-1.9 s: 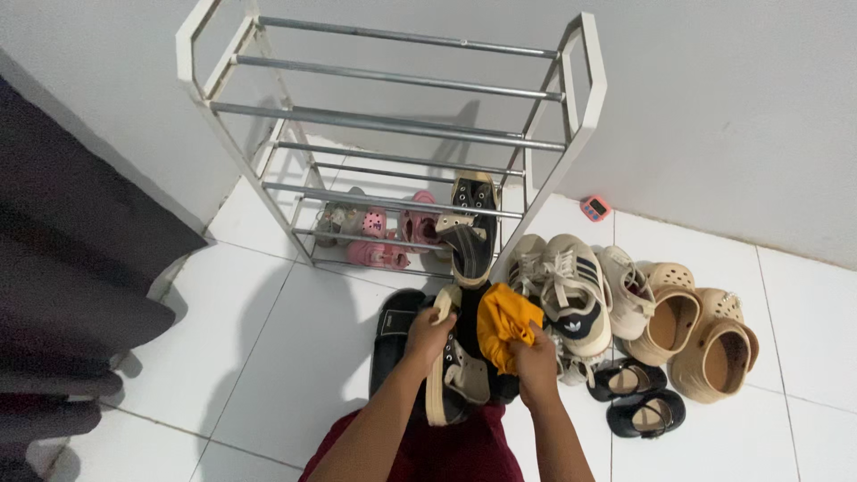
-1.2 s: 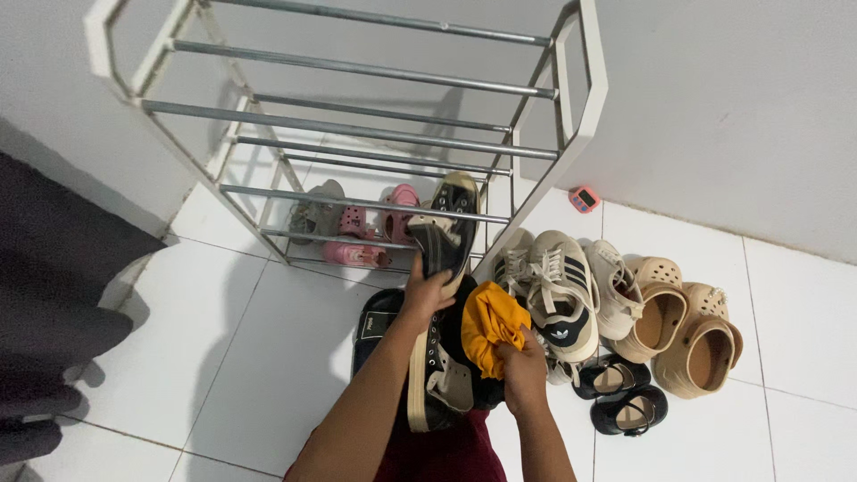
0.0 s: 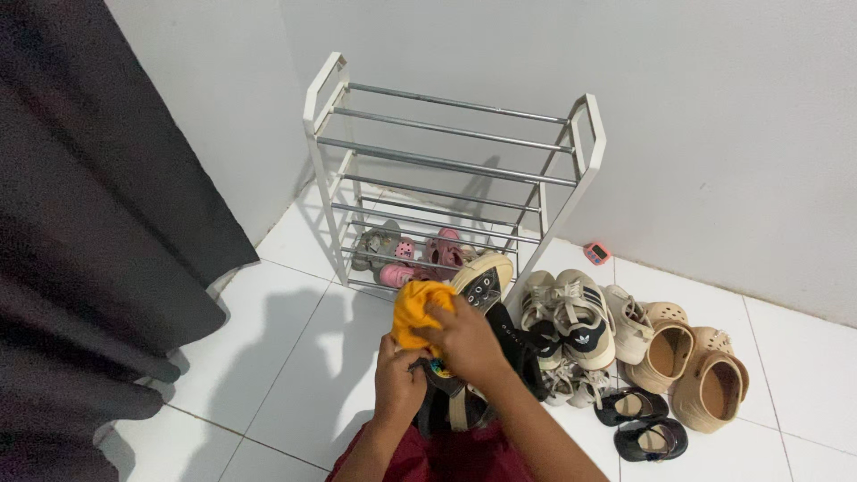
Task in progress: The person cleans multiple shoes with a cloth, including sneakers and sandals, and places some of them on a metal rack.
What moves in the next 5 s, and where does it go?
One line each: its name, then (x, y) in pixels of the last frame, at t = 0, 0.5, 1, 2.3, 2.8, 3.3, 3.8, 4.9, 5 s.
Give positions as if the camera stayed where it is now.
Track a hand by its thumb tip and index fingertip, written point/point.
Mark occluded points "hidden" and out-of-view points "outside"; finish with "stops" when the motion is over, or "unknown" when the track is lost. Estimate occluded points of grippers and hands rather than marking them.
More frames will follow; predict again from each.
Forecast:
orange cloth: (422, 312) (420, 325) (531, 297) (429, 354) (505, 315) (500, 310) (415, 376) (457, 361) (431, 374)
black high-top sneaker: (469, 297) (466, 335) (449, 356) (468, 343) (453, 344) (428, 351) (421, 337) (437, 347) (433, 344)
left hand: (416, 370)/(427, 356) (412, 369)/(421, 353) (407, 382)/(423, 373) (421, 384)/(428, 367) (428, 375)/(424, 375) (393, 372)/(397, 378) (387, 358)/(391, 369) (403, 370)/(405, 369) (399, 371)/(399, 376)
right hand: (431, 342)/(415, 326) (452, 350)/(432, 322) (532, 323)/(536, 306) (463, 372)/(448, 344) (496, 349)/(501, 314) (500, 339)/(497, 311) (431, 400)/(414, 380) (440, 387)/(439, 373) (427, 406)/(421, 392)

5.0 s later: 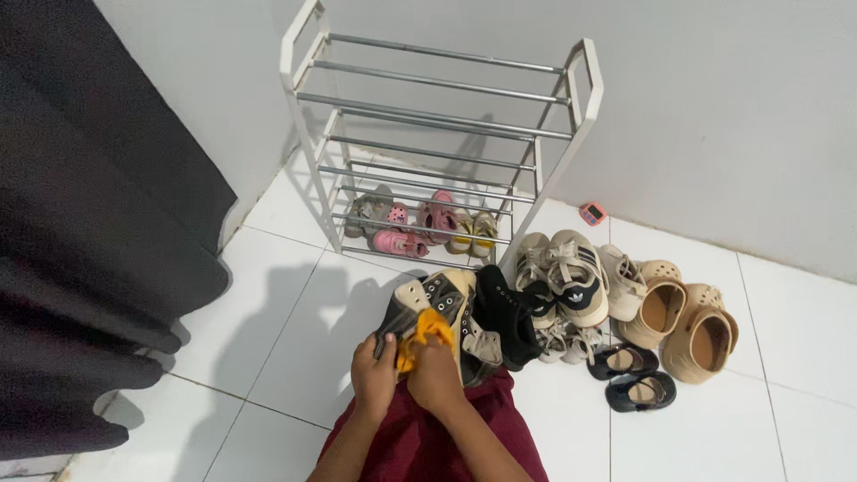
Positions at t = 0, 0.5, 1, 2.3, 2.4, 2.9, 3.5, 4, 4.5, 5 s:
orange cloth: (424, 337) (453, 346) hidden (395, 296) (410, 283) (445, 283) (524, 355) (499, 321) (467, 279) (476, 281)
black high-top sneaker: (426, 308) (428, 307) (446, 304) (422, 251) (426, 312) (407, 275) (472, 305) (470, 323) (477, 305) (477, 305)
left hand: (391, 335)/(393, 340) (411, 340)/(407, 333) (433, 338)/(410, 315) (409, 353)/(406, 320) (408, 360)/(406, 321) (404, 330)/(409, 315) (460, 351)/(464, 336) (447, 353)/(450, 346) (436, 297)/(430, 278) (431, 287)/(427, 267)
right hand: (420, 368)/(415, 355) (453, 348)/(456, 327) (453, 325)/(445, 315) (422, 330)/(387, 320) (445, 310)/(410, 295) (444, 303)/(439, 283) (530, 374)/(524, 352) (505, 341)/(499, 318) (469, 290)/(468, 272) (479, 292)/(478, 279)

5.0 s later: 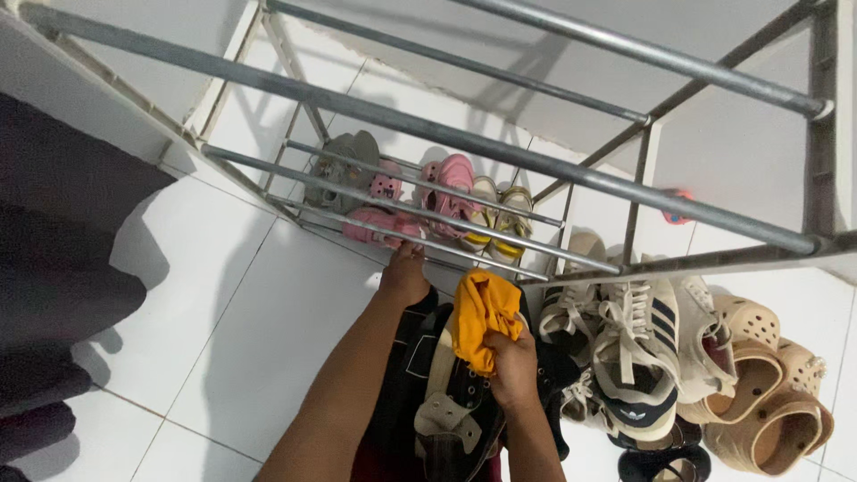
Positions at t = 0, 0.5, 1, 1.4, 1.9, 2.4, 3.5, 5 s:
orange cloth: (486, 315) (490, 366) outside outside outside outside outside outside
small pink sneaker: (383, 228) (379, 323) outside outside outside outside outside (324, 467)
left hand: (422, 279)/(421, 248) (377, 333)/(363, 349) outside outside outside outside outside outside/(340, 464)
right hand: (487, 337)/(489, 311) (492, 394)/(496, 359) (472, 476)/(447, 436) outside outside outside outside outside

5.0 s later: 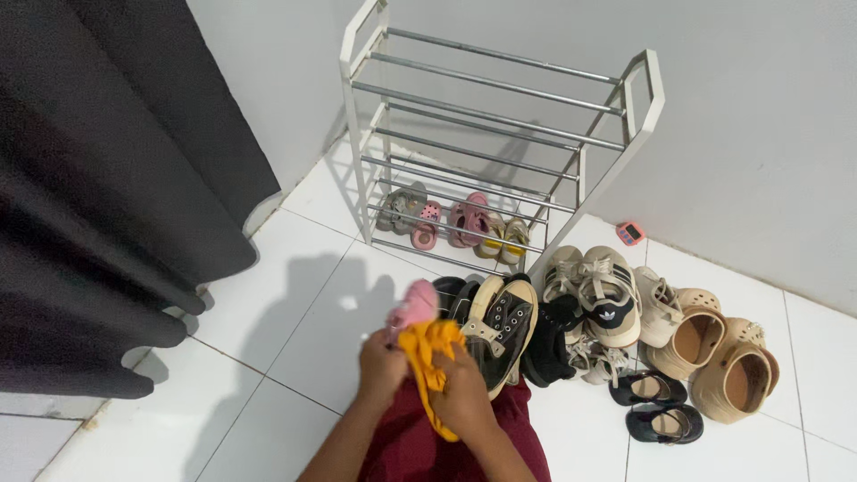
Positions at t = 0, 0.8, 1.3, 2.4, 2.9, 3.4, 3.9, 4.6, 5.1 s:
orange cloth: (431, 361) (455, 352) (499, 316) (523, 324) (502, 333) (474, 312) (487, 308) (520, 315) (519, 340)
small pink sneaker: (412, 311) (388, 306) stops
small pink sneaker: (474, 218) (474, 218) (474, 218) (449, 246) (411, 282) (437, 304) (443, 335) (466, 363) (462, 371)
left hand: (416, 344)/(413, 342) (397, 335)/(373, 325) (414, 326)/(400, 298) (444, 272)/(432, 257) (406, 314)/(390, 317) (452, 334)/(423, 340) (450, 359)/(441, 333) (425, 357)/(430, 359) (420, 372)/(423, 368)
right hand: (440, 378)/(438, 349) (467, 354)/(466, 333) (508, 332)/(512, 310) (532, 335)/(533, 315) (519, 341)/(527, 314) (475, 338)/(479, 302) (481, 340)/(482, 299) (527, 341)/(529, 311) (536, 361)/(535, 330)

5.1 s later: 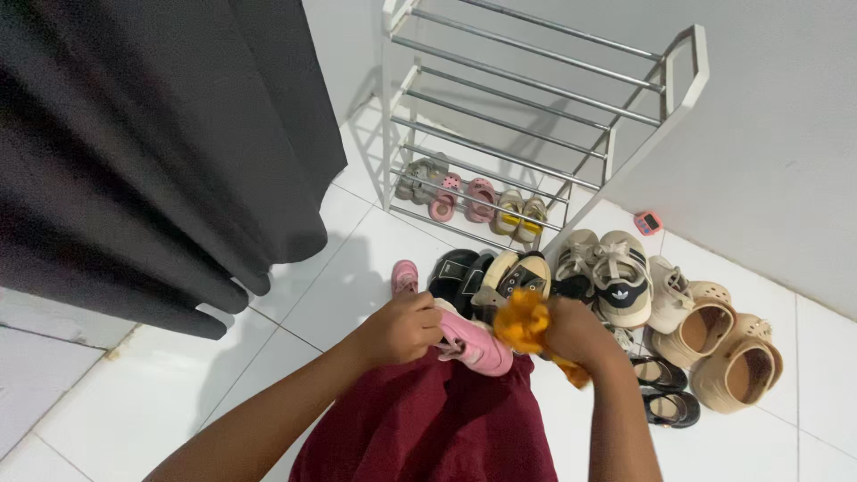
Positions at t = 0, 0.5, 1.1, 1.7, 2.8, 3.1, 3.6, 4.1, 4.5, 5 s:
orange cloth: (526, 324) (549, 316) (544, 292) (525, 276) (488, 356) (503, 368) (491, 375) (492, 375) (480, 376) (475, 357)
small pink sneaker: (471, 343) (480, 303) (476, 274) (470, 287) (465, 255) (512, 286) (498, 297) (495, 294) (484, 299) (475, 289)
left hand: (429, 343)/(432, 339) (446, 325)/(450, 308) (459, 307)/(447, 313) (452, 317)/(446, 322) (450, 289)/(440, 299) (499, 325)/(483, 329) (456, 277)/(456, 272) (475, 307)/(482, 298) (468, 313)/(479, 306) (454, 308)/(435, 283)
right hand: (541, 345)/(543, 316) (538, 340)/(549, 307) (536, 311)/(537, 289) (520, 301)/(523, 262) (489, 349)/(483, 331) (516, 326)/(502, 312) (508, 335)/(494, 314) (505, 332)/(493, 314) (493, 334)/(486, 319) (487, 319)/(474, 309)

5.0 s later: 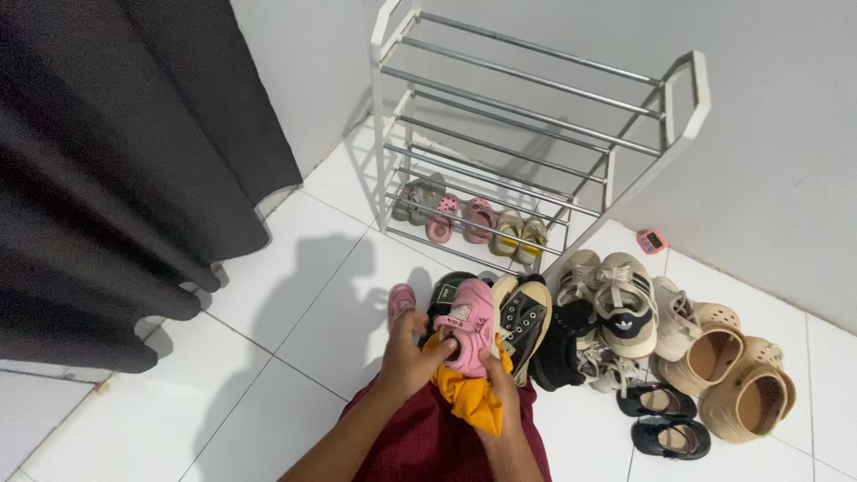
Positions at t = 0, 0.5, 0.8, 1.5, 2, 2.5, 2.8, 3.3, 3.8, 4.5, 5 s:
orange cloth: (470, 392) (456, 364) (451, 355) (534, 299) (530, 307) (535, 308) (546, 332) (515, 351) (509, 316) (523, 315) (565, 321)
small pink sneaker: (469, 325) (367, 318) (368, 310) stops
small white and yellow shoe: (506, 233) (506, 233) (506, 233) (506, 233) (506, 233) (497, 241) (476, 258) (445, 272) (439, 323) (449, 327) (469, 309)
left hand: (447, 343)/(427, 316) (358, 334)/(351, 336) (359, 327)/(355, 331) (466, 287)/(465, 274) (506, 276)/(494, 253) (503, 269)/(489, 250) (479, 284)/(466, 269) (418, 294)/(410, 276) (408, 323)/(396, 293) (442, 343)/(438, 283) (442, 322)/(428, 273)
right hand: (483, 352)/(470, 339) (451, 350)/(455, 341) (449, 344)/(451, 333) (531, 298)/(537, 289) (531, 305)/(536, 295) (536, 305)/(541, 295) (548, 334)/(551, 320) (516, 350)/(521, 330) (498, 339)/(504, 312) (526, 339)/(524, 301) (567, 330)/(582, 304)

